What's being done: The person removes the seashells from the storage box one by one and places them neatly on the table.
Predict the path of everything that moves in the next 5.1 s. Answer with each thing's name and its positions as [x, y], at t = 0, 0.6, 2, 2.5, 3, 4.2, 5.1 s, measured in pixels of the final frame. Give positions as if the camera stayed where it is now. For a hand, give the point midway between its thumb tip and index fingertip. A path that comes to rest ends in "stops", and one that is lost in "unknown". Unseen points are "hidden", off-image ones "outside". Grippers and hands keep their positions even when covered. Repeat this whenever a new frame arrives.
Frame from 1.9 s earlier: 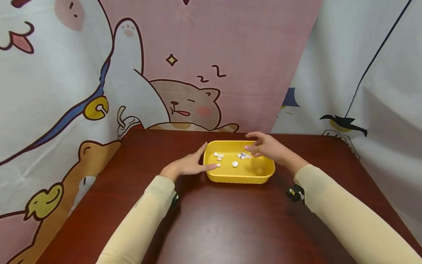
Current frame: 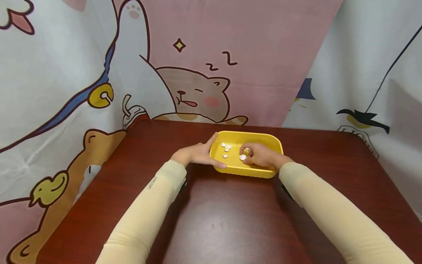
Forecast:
large white seashell: [243, 157] [242, 158] [247, 162] [237, 177] [230, 186] [213, 195] [213, 195]
right hand: [247, 160] [246, 160] [251, 165] [243, 182] [234, 190] [223, 165] [256, 150]

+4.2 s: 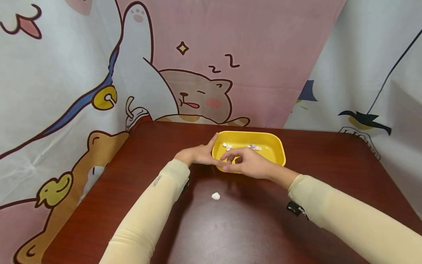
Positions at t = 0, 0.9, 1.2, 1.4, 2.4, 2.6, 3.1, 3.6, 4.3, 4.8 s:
small white seashell: [253, 149] [253, 149] [253, 149] [252, 149] [249, 154] [249, 155] [249, 155] [247, 154] stops
right hand: [226, 166] [258, 151] [256, 152] [256, 151] [254, 156] [255, 156] [255, 156] [254, 156] stops

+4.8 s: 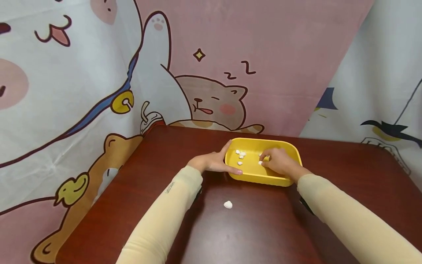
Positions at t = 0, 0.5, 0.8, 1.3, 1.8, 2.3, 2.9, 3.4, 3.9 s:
small white seashell: [260, 163] [258, 165] [259, 165] [258, 162] [250, 179] [239, 201] [240, 202] [240, 203] [239, 206]
right hand: [265, 163] [263, 168] [263, 169] [263, 166] [256, 185] [243, 207] stops

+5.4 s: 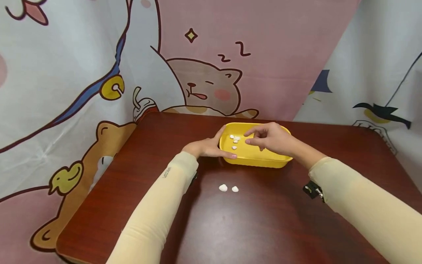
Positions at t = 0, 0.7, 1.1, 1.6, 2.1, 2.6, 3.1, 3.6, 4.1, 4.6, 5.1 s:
right hand: [250, 142] [240, 147] [240, 150] [238, 151] [239, 151] [242, 148] [239, 149] [241, 150] [241, 150] [243, 152] [249, 152]

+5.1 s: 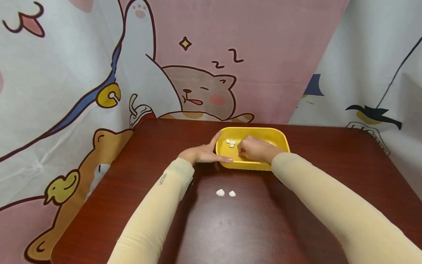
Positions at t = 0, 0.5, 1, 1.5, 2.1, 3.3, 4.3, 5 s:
small white seashell: hidden [252, 154] [247, 152] [247, 153] [248, 152] [246, 170] [242, 195] [243, 195]
right hand: [245, 156] [258, 155] [253, 153] [252, 155] [252, 155] [251, 172] [247, 196] [250, 191]

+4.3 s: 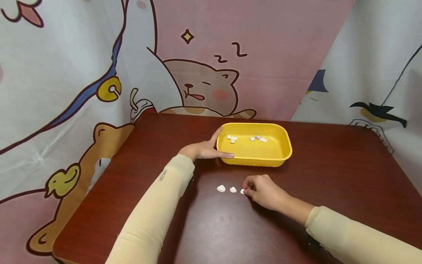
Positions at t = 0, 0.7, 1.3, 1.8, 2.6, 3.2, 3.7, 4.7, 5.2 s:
small pale seashell: hidden hidden hidden hidden [258, 140] [252, 147] [252, 146] hidden hidden
right hand: [248, 192] [251, 188] [268, 142] [268, 138] [262, 141] [258, 146] [257, 147] [255, 151] [257, 153]

